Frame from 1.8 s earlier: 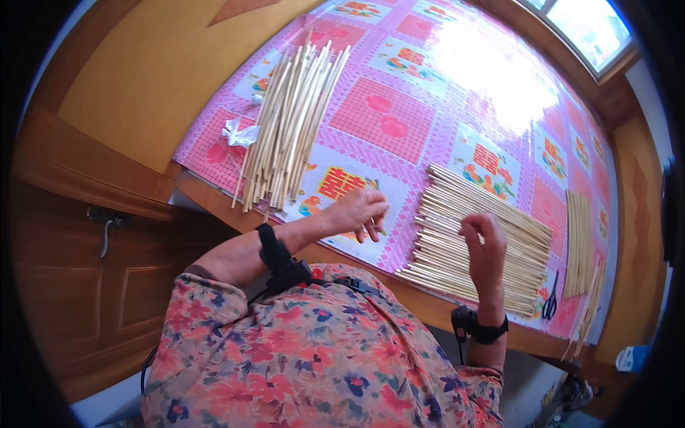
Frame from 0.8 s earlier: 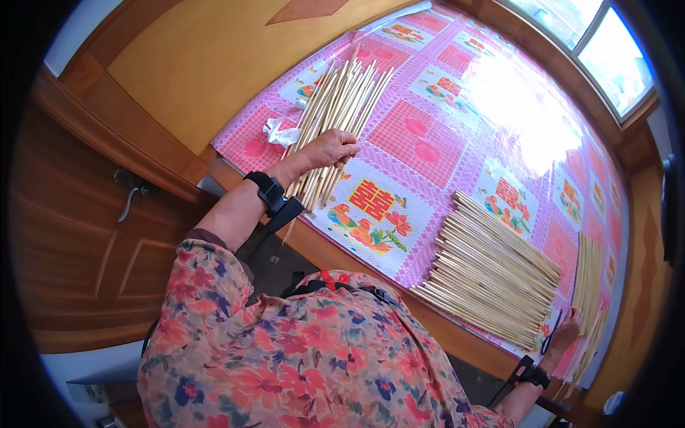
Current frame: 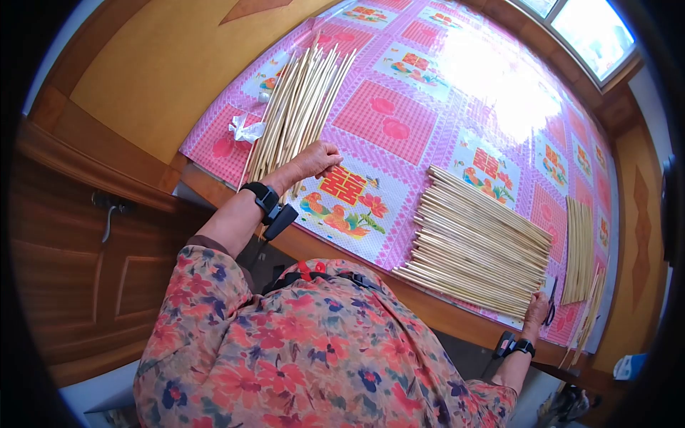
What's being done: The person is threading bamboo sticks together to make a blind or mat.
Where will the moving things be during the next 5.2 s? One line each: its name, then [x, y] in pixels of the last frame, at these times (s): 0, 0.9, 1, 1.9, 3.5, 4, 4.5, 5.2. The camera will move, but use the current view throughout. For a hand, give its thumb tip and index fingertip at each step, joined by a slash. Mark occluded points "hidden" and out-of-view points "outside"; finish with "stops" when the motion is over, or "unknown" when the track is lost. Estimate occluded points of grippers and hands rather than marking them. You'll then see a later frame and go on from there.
white thread with needle: [449, 235] [375, 176] [377, 173] [405, 184] [408, 198] [404, 199] [420, 167] [448, 151]
left hand: [342, 155]/[335, 164] [355, 156]/[359, 164] [352, 160]/[355, 168] [388, 153]/[403, 159] [405, 178]/[416, 189] [404, 179]/[413, 190] [410, 141]/[416, 147] outside
right hand: [534, 293]/[534, 293] [394, 177]/[393, 179] [402, 177]/[401, 176] [422, 194]/[423, 191] [415, 205]/[419, 197] unknown

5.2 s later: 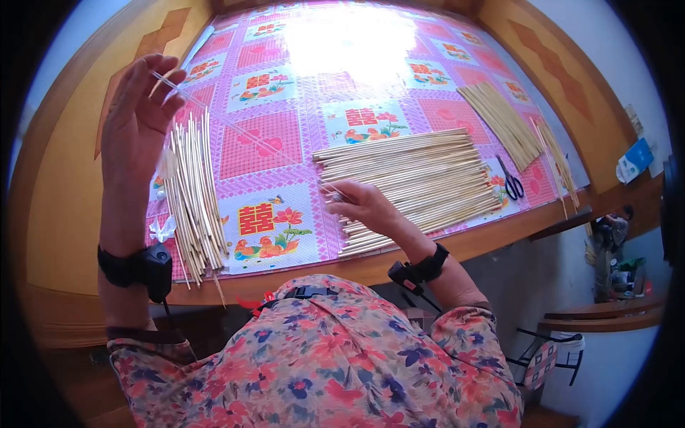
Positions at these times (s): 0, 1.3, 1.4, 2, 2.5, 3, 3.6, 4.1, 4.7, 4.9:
white thread with needle: [255, 139] [269, 169] [263, 172] [203, 224] [272, 221] [253, 127] [292, 173] [288, 174] [226, 208] [231, 228]
left hand: [135, 69]/[156, 55] [69, 135]/[72, 132] [68, 142]/[73, 138] [41, 115]/[51, 100] [212, 121]/[233, 123] [136, 89]/[147, 70] [125, 116]/[130, 110] [120, 133]/[125, 129] [75, 169]/[79, 162] [92, 143]/[101, 133]
right hand: [331, 205]/[325, 191] [427, 208]/[423, 210] [422, 208]/[418, 210] [335, 174]/[328, 163] [239, 138]/[226, 133] [349, 171]/[346, 175] [441, 221]/[440, 221] [457, 211]/[457, 212] [391, 188]/[390, 181] [323, 156]/[321, 144]

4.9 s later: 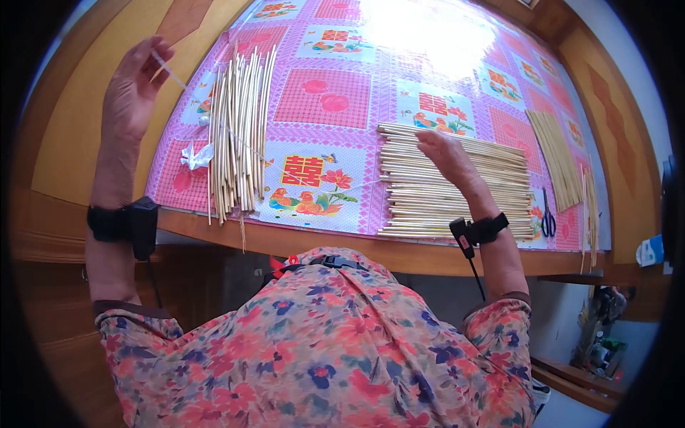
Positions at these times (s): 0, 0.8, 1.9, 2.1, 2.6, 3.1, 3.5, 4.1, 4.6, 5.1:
white thread with needle: [300, 177] [290, 85] [401, 165] [420, 165] [469, 160] [552, 263] [574, 249] [522, 210] [528, 192] [531, 180]
wide flat layer of bamboo sticks: [457, 183] [457, 183] [457, 183] [457, 183] [457, 183] [464, 190] [455, 192] [434, 181] stops
left hand: [157, 38]/[171, 30] [112, 34]/[123, 25] [229, 99]/[231, 100] [250, 99]/[253, 99] [289, 113]/[291, 114] [416, 157]/[413, 139] [459, 169]/[457, 148] [422, 153]/[421, 133] [482, 165]/[484, 148] [482, 166]/[483, 148]
right hand: [412, 133]/[410, 120] [445, 149]/[438, 149] [541, 229]/[540, 231] [556, 235]/[555, 236] [599, 212]/[595, 210] [645, 238]/[643, 235] [601, 212]/[599, 212] [524, 196]/[524, 197] [530, 186]/[530, 187] [531, 179]/[532, 174]

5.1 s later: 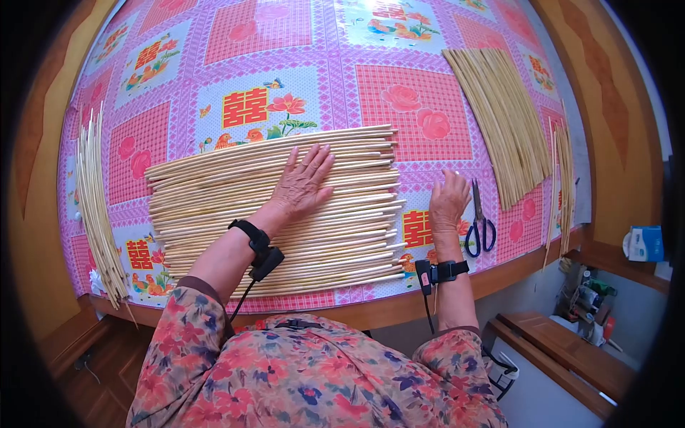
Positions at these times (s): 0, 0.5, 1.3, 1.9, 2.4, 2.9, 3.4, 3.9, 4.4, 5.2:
white thread with needle: [442, 175] [442, 198] [440, 239] stops
wide flat layer of bamboo sticks: [278, 210] [274, 212] [274, 211] [274, 216] [260, 217] [258, 213] [243, 217] [257, 213] [261, 212] [277, 214]
left hand: [330, 185]/[331, 152] [331, 185]/[331, 152] [331, 185]/[333, 154] [332, 186]/[331, 154] [334, 190]/[328, 153] [226, 169]/[206, 141] [188, 181]/[170, 162] stops
right hand: [439, 179]/[442, 169] [377, 184]/[383, 164] [356, 179]/[370, 155] [353, 175]/[369, 150] [335, 160]/[350, 135] [331, 162]/[349, 135] unknown

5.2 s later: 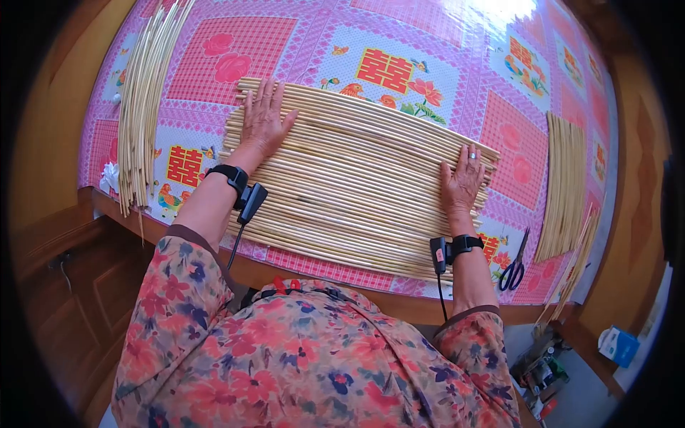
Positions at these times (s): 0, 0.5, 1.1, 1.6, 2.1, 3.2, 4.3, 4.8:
right hand: [443, 161]/[467, 144] [444, 159]/[466, 142] [395, 224]/[414, 201] unknown

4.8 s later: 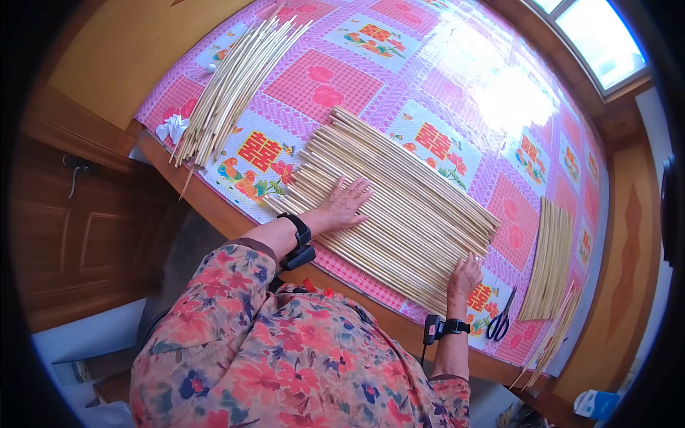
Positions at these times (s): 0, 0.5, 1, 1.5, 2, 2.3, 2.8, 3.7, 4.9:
left hand: [363, 213]/[370, 187] [369, 184]/[370, 157] [367, 183]/[370, 155] [316, 246]/[336, 227] [305, 249]/[321, 230] [300, 250]/[314, 232] [303, 264]/[315, 252] [329, 266]/[339, 253] [328, 258]/[338, 248]
right hand: [456, 258]/[469, 250] [435, 235]/[454, 225] [444, 235]/[462, 225] [446, 339]/[453, 333] [424, 339]/[432, 333] [440, 334]/[447, 328] [488, 330]/[494, 325] unknown

